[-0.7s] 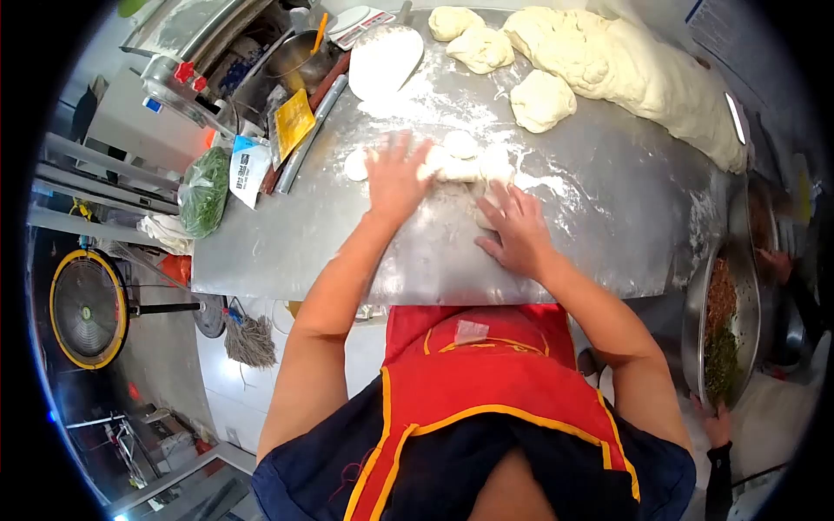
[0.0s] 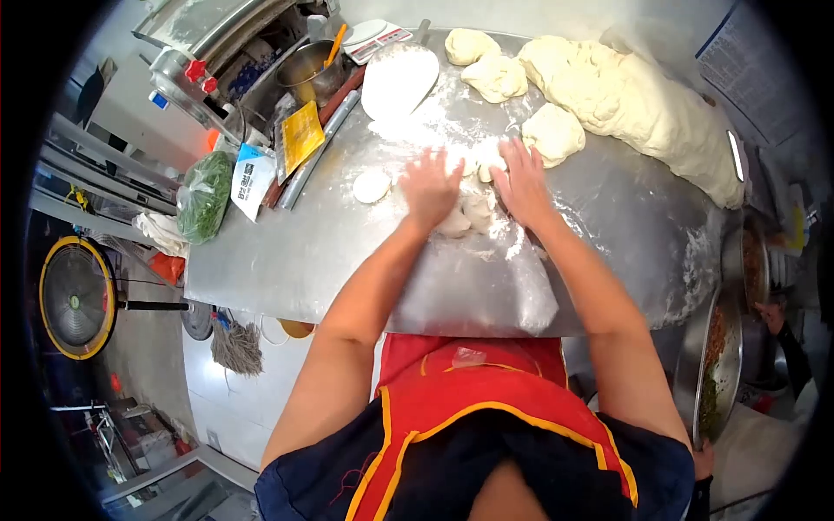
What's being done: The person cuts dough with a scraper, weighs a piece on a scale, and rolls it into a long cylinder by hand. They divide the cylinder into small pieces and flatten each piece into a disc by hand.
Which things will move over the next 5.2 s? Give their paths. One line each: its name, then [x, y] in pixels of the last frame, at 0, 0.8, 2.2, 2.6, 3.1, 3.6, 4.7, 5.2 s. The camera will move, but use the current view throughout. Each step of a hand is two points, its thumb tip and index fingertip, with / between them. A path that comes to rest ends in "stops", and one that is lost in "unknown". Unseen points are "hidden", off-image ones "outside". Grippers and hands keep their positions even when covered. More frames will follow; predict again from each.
medium lump of dough: [554, 134] [557, 125] [611, 258] [628, 260] [514, 250] [502, 251] [498, 222] [495, 239]
bunch of small dough pieces: [469, 195] [484, 161] [539, 134] stops
left hand: [458, 171]/[441, 148] [480, 253]/[480, 186] [559, 178]/[539, 125] [506, 204]/[497, 178] [507, 196]/[519, 212] [503, 240]/[507, 223] [499, 181]/[497, 175] [507, 231]/[506, 225]
right hand: [493, 170]/[496, 147] [517, 149]/[536, 114] [599, 284]/[610, 268] [642, 263]/[651, 250] [545, 207]/[540, 208] [501, 246]/[508, 220] [511, 179]/[513, 175] [514, 229]/[513, 224]

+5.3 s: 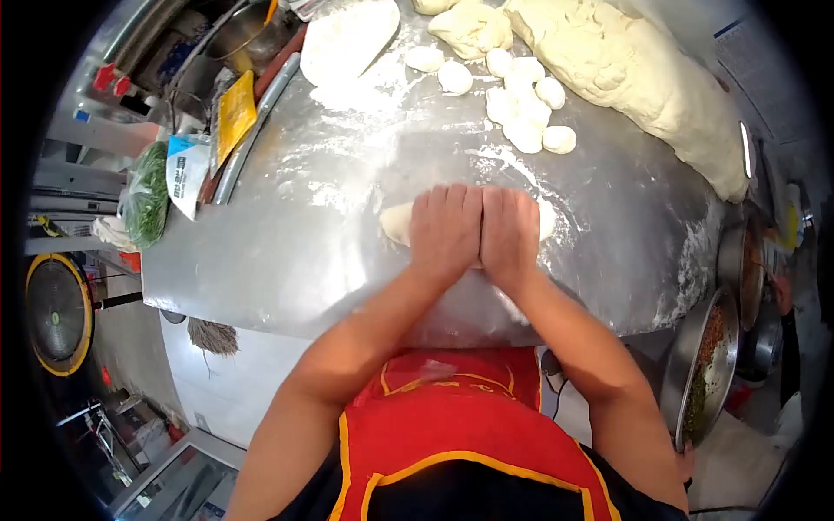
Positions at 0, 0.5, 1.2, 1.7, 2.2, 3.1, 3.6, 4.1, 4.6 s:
medium lump of dough: [467, 224] [477, 195] [469, 175] [460, 241] [478, 196] [468, 213] [471, 240] [481, 267] [470, 215]
left hand: [478, 214]/[475, 206] [473, 139]/[468, 143] [483, 137]/[475, 133] [477, 237]/[478, 226] [486, 155]/[478, 151] [462, 176]/[460, 169] [442, 222]/[440, 188] [424, 266]/[430, 241] [415, 184]/[407, 183]
right hand: [486, 215]/[484, 206] [496, 140]/[501, 129] [488, 141]/[495, 124] [484, 242]/[485, 230] [501, 162]/[507, 160] [466, 188]/[469, 164] [447, 215]/[457, 181] [444, 288]/[449, 262] [429, 187]/[442, 151]

